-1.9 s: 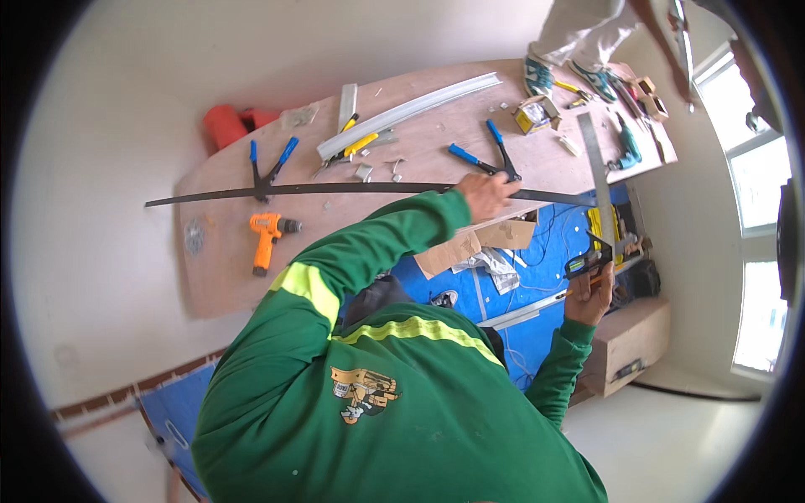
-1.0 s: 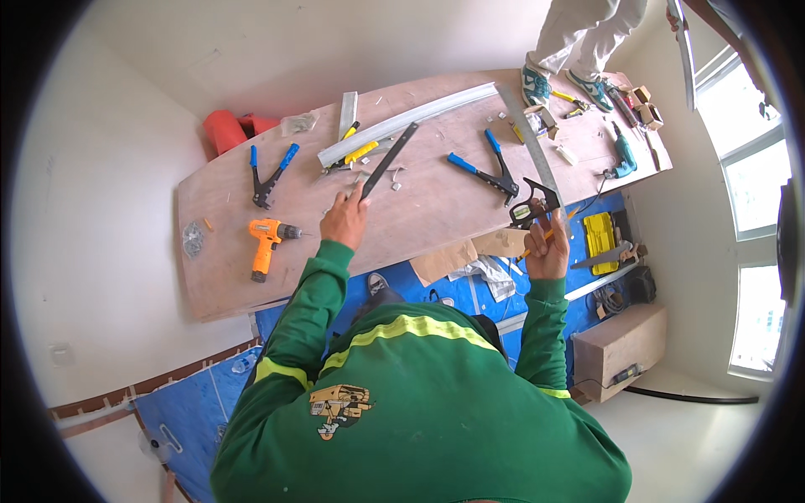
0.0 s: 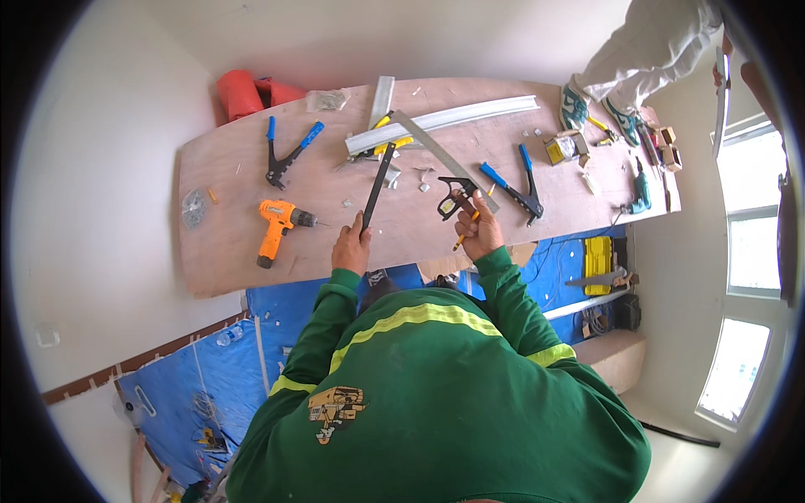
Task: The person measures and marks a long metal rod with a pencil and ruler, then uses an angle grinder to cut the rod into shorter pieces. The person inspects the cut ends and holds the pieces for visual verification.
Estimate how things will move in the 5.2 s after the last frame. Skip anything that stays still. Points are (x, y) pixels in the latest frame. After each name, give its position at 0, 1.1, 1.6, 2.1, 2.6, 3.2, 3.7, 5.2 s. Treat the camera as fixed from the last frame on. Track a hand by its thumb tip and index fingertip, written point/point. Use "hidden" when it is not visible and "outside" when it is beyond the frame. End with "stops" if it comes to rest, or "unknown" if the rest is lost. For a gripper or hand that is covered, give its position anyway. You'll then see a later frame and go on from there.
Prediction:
long black metal rod: (372, 201) (350, 255) (365, 249) (379, 241) (387, 236) stops
steel combination square: (450, 163) (476, 204) (467, 190) stops
yellow-orange pencil: (474, 218) (473, 225) (463, 218) (462, 213) (464, 218) (460, 215) (457, 218) (482, 204)
left hand: (370, 229)/(359, 211) (407, 229)/(414, 213) (426, 225)/(426, 210) (446, 212)/(448, 197) (455, 209)/(451, 190) (457, 208)/(453, 189) (456, 204)/(457, 192) (463, 200)/(459, 192)
right hand: (479, 191)/(468, 194) (476, 232)/(477, 227) (470, 224)/(467, 220) (471, 216)/(467, 212) (473, 218)/(466, 215) (468, 218)/(462, 213) (467, 220)/(460, 215) (476, 211)/(480, 199)

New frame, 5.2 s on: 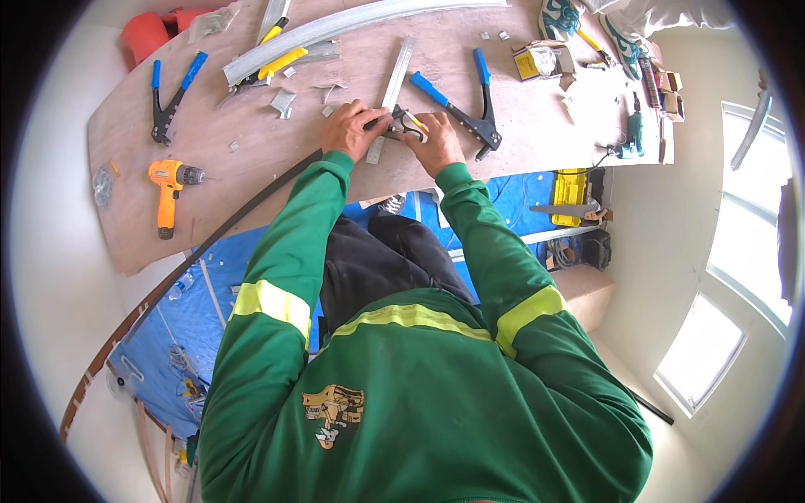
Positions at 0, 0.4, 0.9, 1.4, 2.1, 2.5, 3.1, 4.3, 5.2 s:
yellow-orange pencil: (416, 122) (440, 113) (433, 125) (445, 103) (427, 104) (424, 103) (416, 81) (424, 87) (410, 125)
right hand: (407, 133)/(414, 116) (438, 92)/(429, 108) (429, 108)/(431, 107) (422, 101)/(419, 101) (408, 100)/(409, 97) (407, 104)/(406, 107) (399, 94)/(408, 100) (406, 90)/(409, 100) (405, 136)/(404, 115)

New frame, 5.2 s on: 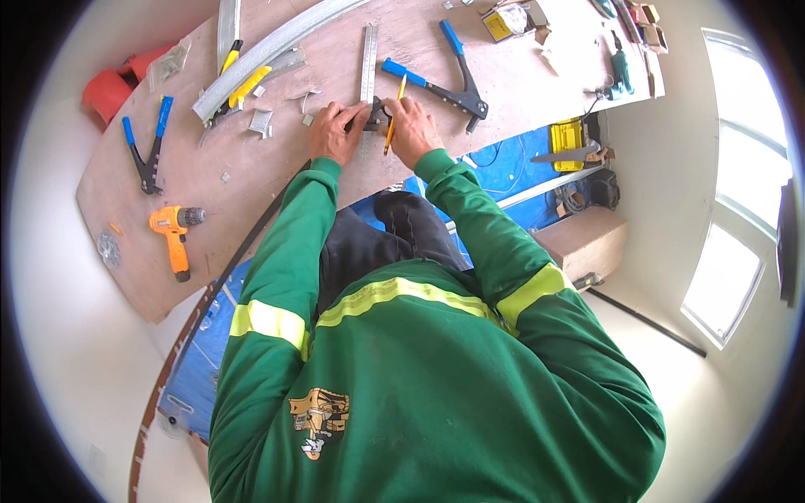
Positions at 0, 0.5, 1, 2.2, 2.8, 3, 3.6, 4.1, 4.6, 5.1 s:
long black metal rod: (277, 204) (334, 119) (283, 111) (232, 201) (215, 289) (217, 288) (224, 224) (234, 194) (367, 241) (516, 276)
steel combination square: (367, 91) (388, 126) (383, 99) (283, 128) (160, 213) (152, 216) (152, 220) (152, 220) hidden hidden
yellow-orange pencil: (395, 116) (412, 132) (406, 105) (312, 141) (153, 209) (150, 210) (261, 138) (262, 162) (262, 162) hidden
left hand: (371, 115)/(365, 103) (325, 138)/(319, 123) (282, 131)/(270, 113) (236, 219)/(231, 203) (219, 294)/(207, 280) (223, 298)/(214, 284) (231, 236)/(228, 222) (243, 214)/(246, 198) (423, 198)/(426, 179) (584, 263)/(571, 253)
right hand: (392, 127)/(386, 107) (416, 160)/(406, 143) (410, 134)/(401, 116) (320, 162)/(306, 151) (177, 217)/(164, 215) (166, 213)/(153, 211) (270, 162)/(287, 153) (299, 186)/(308, 162) (427, 319)/(432, 318) (412, 320)/(408, 318)

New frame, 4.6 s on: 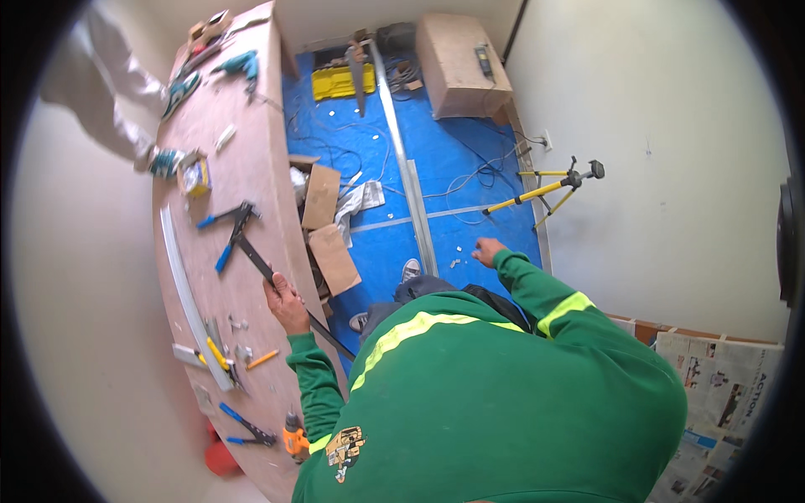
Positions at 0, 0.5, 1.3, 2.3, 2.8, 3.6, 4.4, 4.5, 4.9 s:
long black metal rod: (309, 317) (324, 215) (335, 149) (441, 37) (467, 74) (450, 33) (399, 107) (399, 110) (423, 100)
left hand: (275, 273)/(274, 264) (349, 114)/(350, 125) (369, 32)/(368, 34) outside (565, 24)/(563, 29) outside (460, 64)/(460, 56) (452, 68)/(454, 61) (436, 69)/(436, 62)
right hand: (472, 255)/(477, 248) (479, 268)/(480, 270) (492, 223)/(492, 228) (539, 142)/(537, 146) (528, 137)/(527, 143) (509, 99)/(508, 104) (499, 91)/(513, 87) (492, 93)/(510, 89) (476, 83)/(494, 80)

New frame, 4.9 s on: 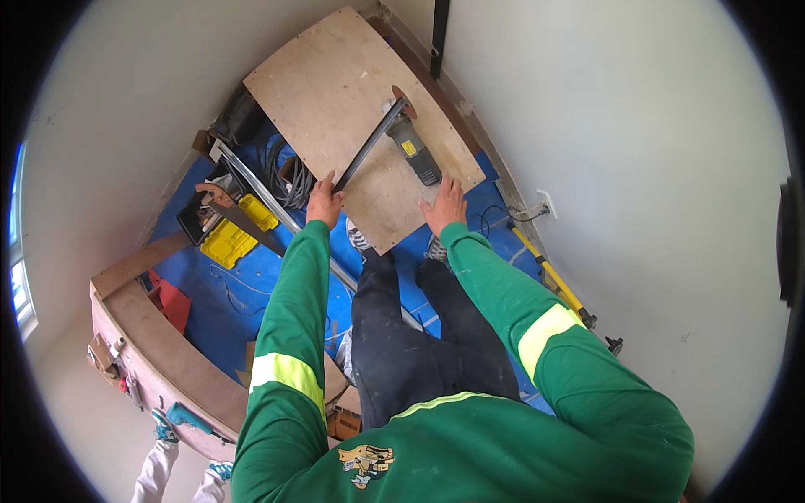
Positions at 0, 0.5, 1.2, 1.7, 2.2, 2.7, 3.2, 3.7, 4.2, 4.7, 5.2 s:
long black metal rod: (346, 176) (337, 171) (304, 215) (304, 215) (304, 215) (304, 215) (304, 215) (304, 215) (304, 215) (342, 213) (339, 220)
gray angle grinder with red disc: (411, 145) (408, 138) (572, 184) (638, 215) (572, 231) (523, 227) (527, 282) (564, 314) (547, 303) (547, 290) (545, 284)
plywood box: (358, 126) (395, 172) stops
left hand: (340, 194)/(332, 170) (330, 190)/(323, 167) (485, 292)/(494, 269) (575, 285)/(542, 260) (561, 277)/(534, 242) (529, 262)/(508, 228) (526, 298)/(499, 262) (547, 322)/(521, 299) (535, 328)/(510, 298) (386, 179)/(378, 167) (449, 181)/(445, 170)
right hand: (420, 204)/(447, 172) (408, 167)/(426, 144) (523, 228)/(506, 189) (593, 210)/(572, 164) (571, 174)/(540, 171) (524, 165)/(492, 181) (532, 228)/(499, 237) (561, 272)/(535, 266) (522, 275)/(528, 264) (533, 285)/(541, 274) (539, 278)/(545, 271)

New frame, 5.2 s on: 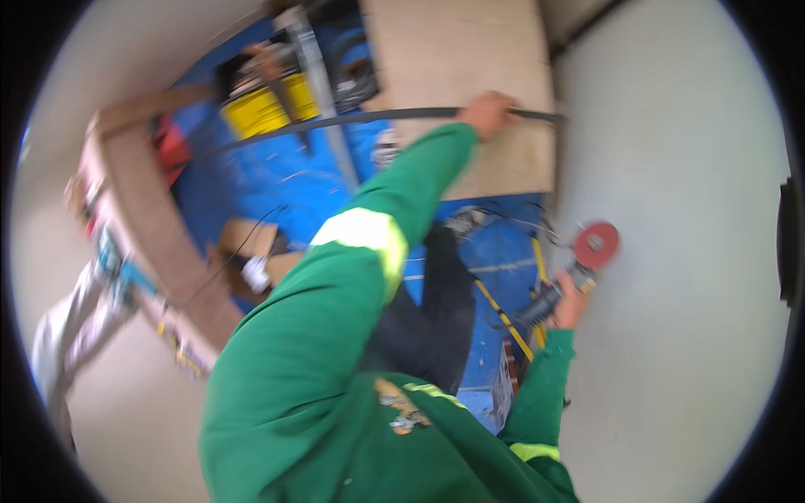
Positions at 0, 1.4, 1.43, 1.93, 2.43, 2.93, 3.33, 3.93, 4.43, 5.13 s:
long black metal rod: (371, 116) (411, 152) (411, 153) (414, 163) (411, 167) (410, 167) (410, 168) stops
gray angle grinder with red disc: (569, 279) (565, 207) (565, 207) (565, 202) stops
left hand: (512, 120)/(511, 109) (521, 154)/(529, 140) (520, 157)/(528, 142) (525, 166)/(532, 151) stops
right hand: (559, 270)/(567, 267) (555, 200)/(565, 198) (554, 200)/(564, 198) (555, 199)/(568, 195) (552, 196)/(563, 195) stops

